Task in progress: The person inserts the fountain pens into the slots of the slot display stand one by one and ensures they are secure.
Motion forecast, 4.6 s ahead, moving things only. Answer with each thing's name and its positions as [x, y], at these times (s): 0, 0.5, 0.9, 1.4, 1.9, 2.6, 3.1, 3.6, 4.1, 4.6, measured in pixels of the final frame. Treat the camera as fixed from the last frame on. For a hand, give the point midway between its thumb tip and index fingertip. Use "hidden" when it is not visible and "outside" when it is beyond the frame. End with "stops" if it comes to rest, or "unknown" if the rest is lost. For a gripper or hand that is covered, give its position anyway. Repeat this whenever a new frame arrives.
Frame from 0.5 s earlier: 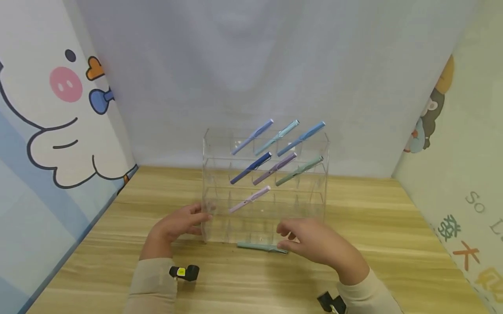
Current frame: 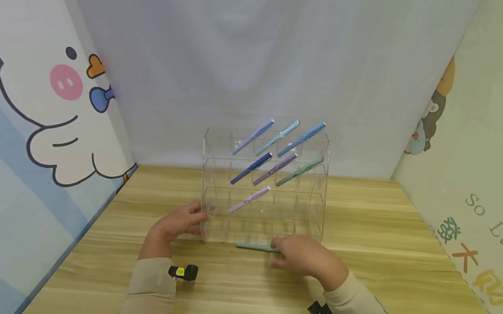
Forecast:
teal green fountain pen: [262, 248] [263, 250] [263, 253] [265, 251] [267, 247] [285, 211] [300, 189] [294, 192] [280, 198] [275, 200]
right hand: [266, 253] [271, 255] [276, 257] [278, 248] [268, 235] [286, 190] [312, 180] [304, 183] [290, 186] [287, 189]

